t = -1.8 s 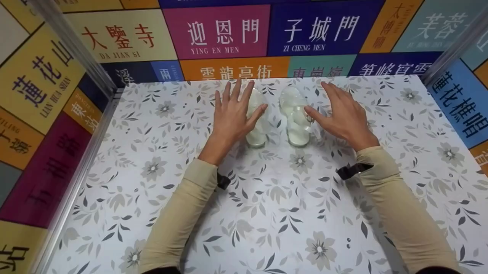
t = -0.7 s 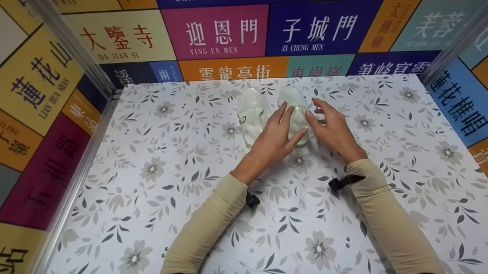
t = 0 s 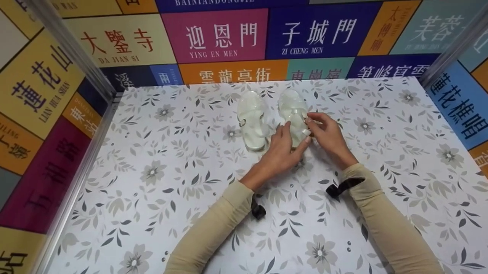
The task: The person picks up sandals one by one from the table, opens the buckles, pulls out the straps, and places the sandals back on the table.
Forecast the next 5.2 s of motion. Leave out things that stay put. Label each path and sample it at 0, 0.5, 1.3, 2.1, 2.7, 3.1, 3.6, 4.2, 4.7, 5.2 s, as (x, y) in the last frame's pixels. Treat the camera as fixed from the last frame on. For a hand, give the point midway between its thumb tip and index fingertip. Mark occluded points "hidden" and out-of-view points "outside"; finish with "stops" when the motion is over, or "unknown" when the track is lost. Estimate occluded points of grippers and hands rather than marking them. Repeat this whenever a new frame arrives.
pale translucent buckled sandal: (294, 119) (294, 119) (293, 122) (286, 134) (286, 141) (286, 142) (285, 145) (284, 144) (286, 148) (287, 150)
left hand: (302, 126) (304, 126) (305, 132) (300, 151) (302, 158) (301, 160) (298, 160) (293, 152) (304, 142) (305, 153)
right hand: (311, 113) (309, 117) (308, 121) (303, 137) (303, 144) (303, 145) (301, 148) (303, 147) (307, 151) (309, 154)

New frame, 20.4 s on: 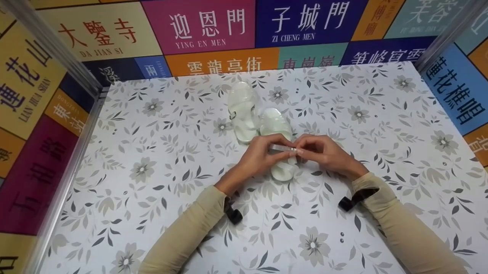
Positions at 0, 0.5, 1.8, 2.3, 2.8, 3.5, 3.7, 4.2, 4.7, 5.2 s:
pale translucent buckled sandal: (278, 144) (279, 143) (278, 143) (279, 143) (279, 144) (285, 135) (288, 126) (288, 111) stops
left hand: (299, 147) (300, 147) (293, 140) (286, 127) (279, 135) (288, 131) (291, 124) (292, 108) (293, 109) (287, 96)
right hand: (302, 150) (300, 150) (298, 147) (297, 144) (296, 142) (304, 134) (308, 125) (304, 111) (304, 110) (290, 97)

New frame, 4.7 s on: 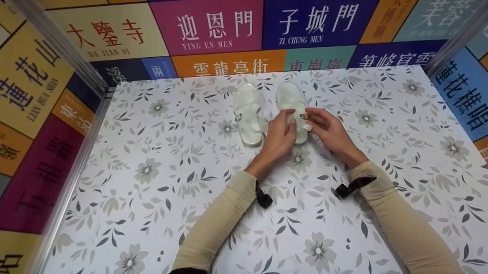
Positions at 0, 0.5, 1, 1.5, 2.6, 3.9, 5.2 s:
pale translucent buckled sandal: (249, 114) (249, 114) (249, 114) (249, 115) (266, 130) (271, 137) (270, 138)
left hand: (299, 112) (294, 99) (245, 109) (244, 115) (260, 134) (266, 138) (263, 143)
right hand: (310, 113) (297, 100) (272, 113) (266, 117) (282, 139) (265, 136) (266, 141)

